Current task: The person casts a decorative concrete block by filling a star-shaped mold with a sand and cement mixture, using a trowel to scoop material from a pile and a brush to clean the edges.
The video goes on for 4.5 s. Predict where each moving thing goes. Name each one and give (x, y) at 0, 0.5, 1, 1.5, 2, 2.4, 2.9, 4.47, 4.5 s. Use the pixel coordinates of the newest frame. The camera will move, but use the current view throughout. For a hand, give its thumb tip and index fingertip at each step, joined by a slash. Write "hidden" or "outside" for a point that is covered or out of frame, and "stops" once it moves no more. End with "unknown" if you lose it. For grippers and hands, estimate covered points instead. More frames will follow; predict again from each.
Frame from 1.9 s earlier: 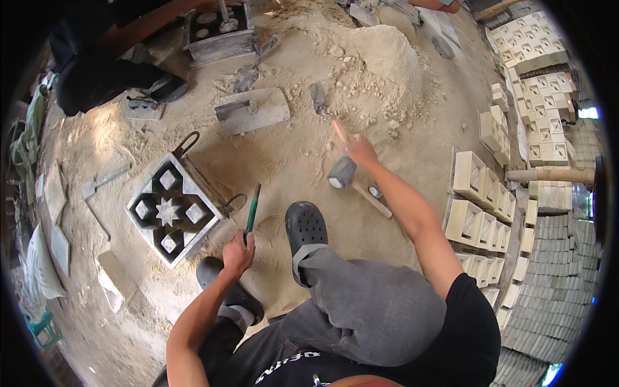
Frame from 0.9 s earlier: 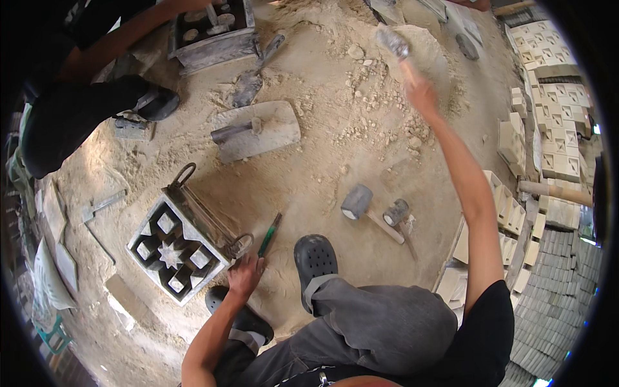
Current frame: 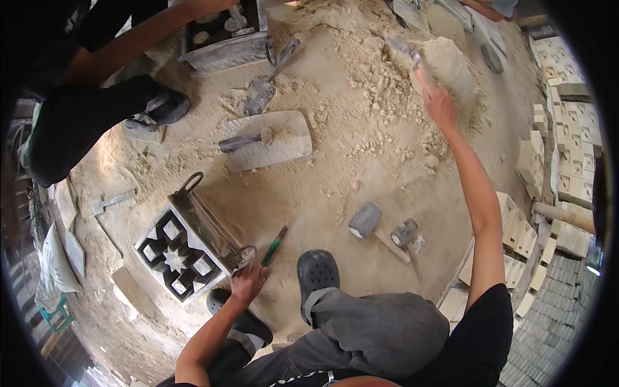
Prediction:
trowel with wooden handle: (413, 61) (397, 64) (389, 82) (374, 108) (395, 87) (410, 73) (388, 48) (397, 89) (395, 88)
right hand: (426, 90)/(422, 70) (420, 86)/(398, 67) (395, 113)/(394, 92) (386, 130)/(383, 124) (396, 91)/(395, 91) (413, 104)/(415, 83) (391, 84)/(392, 64) (400, 90)/(396, 92) (400, 90)/(395, 92)

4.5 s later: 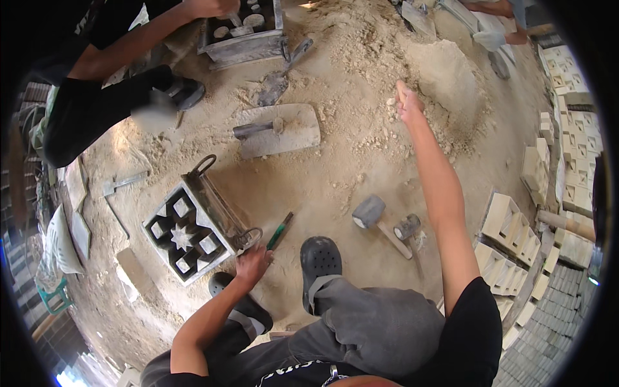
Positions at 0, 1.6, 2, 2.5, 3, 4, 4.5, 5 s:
trowel with wooden handle: (399, 86) (200, 227) (199, 221) (186, 235) (168, 241) (190, 238) (198, 244) (192, 251)
left hand: (271, 255)/(264, 254) (203, 250)/(163, 226) (211, 249)/(177, 222) (154, 232)/(148, 214) (144, 218)/(153, 201) (164, 226)/(164, 209) (176, 234)/(171, 217) (200, 242)/(182, 228)
right hand: (404, 88)/(400, 90) (223, 238)/(221, 219) (224, 235)/(222, 215) (205, 241)/(204, 225) (177, 242)/(180, 227) (204, 236)/(204, 223) (218, 243)/(213, 233) (206, 253)/(204, 241)

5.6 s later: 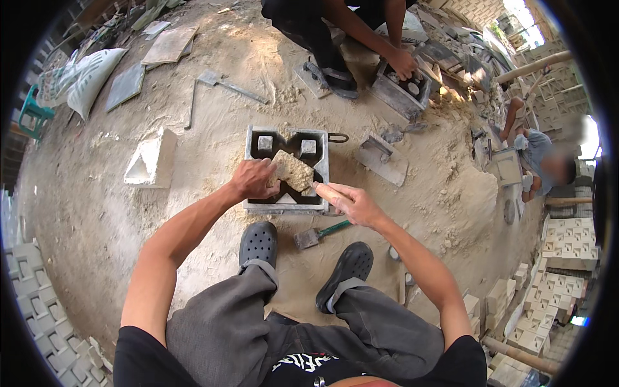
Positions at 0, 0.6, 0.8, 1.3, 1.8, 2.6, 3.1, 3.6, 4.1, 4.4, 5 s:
trowel with wooden handle: (309, 183) (322, 164) (323, 165) (307, 169) (308, 167) (309, 175) (309, 171) (309, 168) (329, 163) (331, 162) (390, 168)
left hand: (278, 185)/(269, 169) (296, 184)/(287, 151) (282, 184)/(265, 143) (288, 185)/(259, 142) (287, 186)/(254, 143) (289, 185)/(257, 141) (288, 186)/(256, 144) (257, 188)/(252, 146) (298, 167)/(284, 155) (284, 172)/(280, 159) (351, 195)/(342, 187)
right hand: (333, 197)/(325, 183) (344, 194)/(345, 175) (341, 199)/(343, 175) (334, 208)/(332, 186) (335, 210)/(330, 189) (338, 212)/(329, 191) (339, 210)/(329, 189) (337, 207)/(338, 184) (347, 204)/(352, 185) (346, 207)/(353, 188) (387, 206)/(398, 195)

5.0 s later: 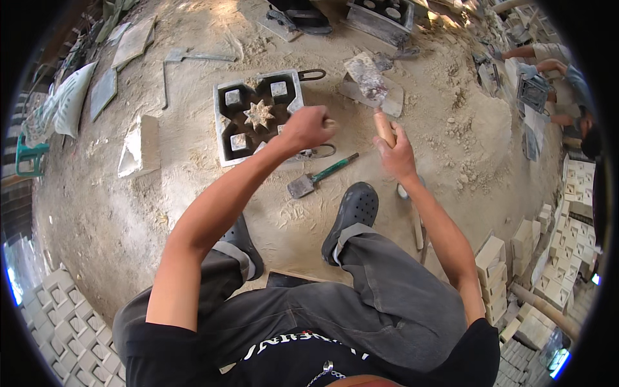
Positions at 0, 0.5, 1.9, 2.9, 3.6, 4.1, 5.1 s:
trowel with wooden handle: (373, 95) (367, 96) (453, 141) (420, 127) (266, 130) (266, 129) (303, 123)
left hand: (334, 131)/(323, 125) (303, 120)/(281, 86) (222, 176)/(231, 136) (216, 159)/(199, 115) (257, 160)/(209, 130) (256, 158)/(215, 131) (294, 162)/(256, 130)
right hand: (378, 137)/(390, 123) (379, 139)/(388, 125) (458, 147)/(453, 147) (433, 156)/(427, 153) (300, 143)/(294, 125) (300, 143)/(293, 125) (344, 143)/(338, 123)

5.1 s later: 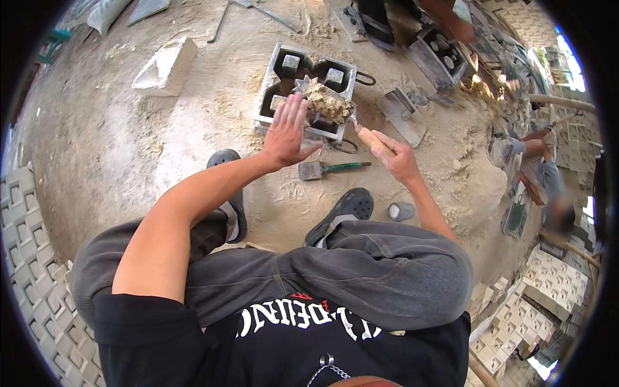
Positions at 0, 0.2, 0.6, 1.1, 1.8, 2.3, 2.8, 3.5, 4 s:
trowel with wooden handle: (346, 115) (344, 121) (348, 116) (367, 122) (438, 208) (457, 199) (447, 185) (372, 95) (365, 91)
left hand: (322, 145)/(303, 101) (318, 137)/(292, 93) (321, 150)/(311, 109) (326, 152)/(329, 111) (315, 113)/(316, 77) (318, 158)/(343, 130) (272, 125)/(285, 85) (334, 103)/(326, 56) (347, 106)/(342, 65)
right hand: (375, 148)/(376, 130) (369, 153)/(370, 135) (376, 155)/(379, 137) (381, 163)/(388, 148) (436, 216)/(432, 216) (462, 200)/(458, 198) (447, 204)/(446, 200) (384, 129)/(390, 117) (366, 132)/(374, 108)

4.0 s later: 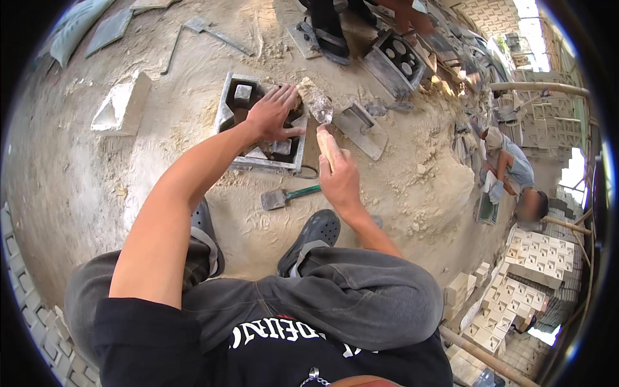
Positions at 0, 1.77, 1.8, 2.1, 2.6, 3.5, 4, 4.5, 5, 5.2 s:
trowel with wooden handle: (320, 116) (408, 172) (409, 172) (420, 165) (390, 169) (322, 113) (329, 128) (342, 124) (323, 133) (318, 149)
left hand: (303, 131)/(296, 88) (279, 127)/(287, 95) (278, 124)/(284, 92) (264, 185)/(280, 149) (220, 148)/(217, 104) (296, 122)/(288, 79) (287, 128)/(288, 107) (304, 129)/(306, 95) (270, 100)/(262, 70) (275, 141)/(274, 106)
right hand: (324, 158)/(330, 133) (412, 181)/(405, 182) (411, 177)/(405, 179) (423, 166)/(419, 169) (394, 196)/(393, 190) (330, 148)/(337, 134) (344, 162)/(349, 148) (353, 160)/(358, 147) (335, 171)/(340, 155) (339, 193)/(341, 176)

